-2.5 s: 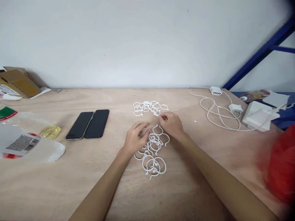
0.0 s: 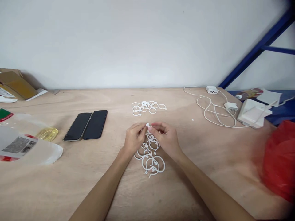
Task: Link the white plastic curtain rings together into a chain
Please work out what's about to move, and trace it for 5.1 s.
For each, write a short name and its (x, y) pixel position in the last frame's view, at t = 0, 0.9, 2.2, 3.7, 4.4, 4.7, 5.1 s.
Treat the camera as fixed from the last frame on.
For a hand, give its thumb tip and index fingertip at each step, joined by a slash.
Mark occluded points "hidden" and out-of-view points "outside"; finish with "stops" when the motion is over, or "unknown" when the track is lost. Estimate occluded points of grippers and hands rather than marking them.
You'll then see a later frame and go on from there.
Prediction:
white curtain ring: (153, 110) (153, 111) (146, 123) hidden hidden hidden hidden
white curtain ring: hidden hidden (142, 114) (143, 112) (146, 124) (146, 127) (140, 128)
left hand: (147, 127)/(150, 128) (148, 132)/(153, 126) (146, 124)/(146, 129) (142, 130)/(150, 126) (144, 125)/(146, 125) (145, 127)/(147, 134) (143, 124)/(142, 134)
right hand: (149, 127)/(150, 126) (156, 112)/(158, 112) (150, 122)/(150, 121) (143, 116)/(138, 112) (145, 124)/(148, 129) (147, 127)/(148, 136) (142, 132)/(144, 141)

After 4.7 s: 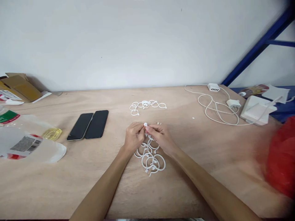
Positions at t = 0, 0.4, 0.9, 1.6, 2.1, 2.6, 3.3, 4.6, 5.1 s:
white curtain ring: (134, 113) (134, 113) (134, 113) (146, 124) (144, 128) hidden hidden hidden hidden
white curtain ring: hidden hidden hidden hidden hidden (147, 106) (148, 124) hidden hidden
white curtain ring: (162, 105) (162, 105) (162, 105) (162, 105) (162, 105) (162, 105) (162, 105) (163, 110) (145, 128)
left hand: (144, 126)/(147, 133) (142, 123)/(142, 133) (142, 130)/(153, 126) (144, 124)/(147, 125) (144, 125)/(146, 131) (140, 130)/(151, 121) (146, 124)/(147, 122) (140, 123)/(145, 115) (142, 125)/(147, 124)
right hand: (146, 126)/(147, 135) (141, 131)/(143, 140) (145, 113)/(140, 109) (144, 123)/(147, 131) (145, 132)/(145, 140) (149, 109)/(145, 106) (148, 120)/(150, 127) (163, 112)/(162, 113) (145, 127)/(146, 132)

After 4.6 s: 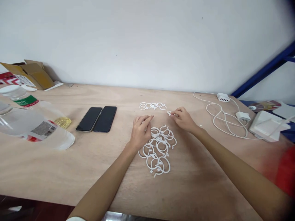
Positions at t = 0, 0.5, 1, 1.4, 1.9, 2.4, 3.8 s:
white curtain ring: (171, 114) (154, 128) (155, 129) (155, 130) hidden hidden hidden
white curtain ring: hidden hidden hidden (162, 108) (162, 108) (163, 109) (157, 128)
left hand: (149, 123)/(155, 116) (151, 125)/(156, 125) (154, 127)/(157, 129) (154, 127)/(152, 136) (156, 128)/(158, 129) (154, 130)/(160, 127) (154, 127)/(156, 129)
right hand: (171, 115)/(170, 116) (154, 127)/(154, 132) (156, 129)/(156, 135) (156, 130)/(157, 138) (164, 114)/(161, 119) (168, 113)/(167, 114) (163, 125)/(159, 132)

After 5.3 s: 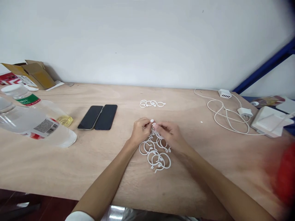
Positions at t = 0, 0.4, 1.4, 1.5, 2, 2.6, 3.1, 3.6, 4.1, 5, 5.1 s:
white curtain ring: (160, 104) (161, 104) (153, 122) (155, 123) (153, 124) hidden hidden hidden hidden hidden hidden
white curtain ring: hidden hidden (154, 103) (154, 103) (154, 103) (153, 103) (160, 113) (155, 123) (152, 126) hidden hidden
white curtain ring: hidden hidden hidden hidden hidden hidden (150, 103) (150, 103) (150, 103) (151, 110) (149, 115)
left hand: (153, 121)/(154, 127) (154, 125)/(159, 118) (152, 120)/(153, 126) (153, 121)/(153, 127) (153, 123)/(152, 130) (151, 128)/(160, 119) (148, 123)/(155, 117) (153, 121)/(155, 123) (153, 121)/(151, 129) (150, 119)/(151, 112) (152, 120)/(153, 117)
right hand: (156, 124)/(155, 129) (164, 109)/(161, 106) (157, 127)/(154, 127) (155, 126)/(155, 122) (153, 128)/(153, 136) (161, 107)/(156, 102) (162, 113)/(160, 115) (156, 121)/(158, 128) (153, 131)/(154, 140) (156, 111)/(154, 112) (157, 115)/(156, 118)

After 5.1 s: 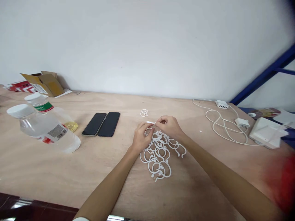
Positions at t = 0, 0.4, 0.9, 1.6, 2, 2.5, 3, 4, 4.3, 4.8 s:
white curtain ring: (151, 123) (153, 129) (155, 133) hidden hidden hidden hidden hidden hidden hidden
white curtain ring: (143, 114) (143, 114) (143, 114) (143, 114) (146, 113) (158, 131) (161, 134) hidden hidden hidden
white curtain ring: (144, 111) (144, 111) (144, 111) (144, 111) (144, 111) (144, 111) (144, 111) (145, 112) (142, 114) (159, 129)
left hand: (153, 128)/(154, 125) (154, 130)/(152, 134) (154, 131)/(156, 133) (153, 135)/(161, 129) (150, 131)/(156, 124) (156, 131)/(158, 131) (157, 134)/(159, 134) (145, 118)/(150, 113) (147, 115)/(147, 116) (164, 130)/(165, 130)
right hand: (158, 123)/(157, 126) (159, 129)/(164, 135) (156, 132)/(156, 138) (155, 116)/(152, 113) (149, 116)/(149, 117) (160, 130)/(160, 133) (162, 134)/(160, 140) (170, 132)/(168, 138) (173, 131)/(170, 137) (169, 131)/(163, 135)

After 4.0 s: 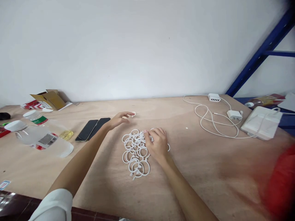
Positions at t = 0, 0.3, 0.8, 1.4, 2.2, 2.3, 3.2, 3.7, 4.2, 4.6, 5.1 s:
pile of white curtain rings: (137, 151) (137, 151) (137, 151) (137, 151) (137, 151) (137, 151) (143, 119) stops
white curtain ring: (133, 114) (132, 116) (141, 129) (136, 131) hidden hidden hidden hidden hidden hidden hidden
white curtain ring: hidden hidden hidden hidden hidden hidden hidden hidden (155, 125) (155, 126) (133, 146)
left hand: (128, 120)/(134, 115) (133, 117)/(133, 118) (138, 130)/(141, 130) (133, 129)/(135, 134) (122, 188)/(115, 153) (129, 186)/(119, 149) (143, 130)/(134, 116) (143, 129)/(134, 116) (136, 134)/(134, 124) (138, 156)/(142, 152) (137, 156)/(134, 137)
right hand: (146, 131)/(146, 137) (150, 130)/(148, 136) (141, 130)/(139, 135) (134, 139)/(133, 148) (162, 186)/(174, 156) (157, 184)/(171, 154) unknown

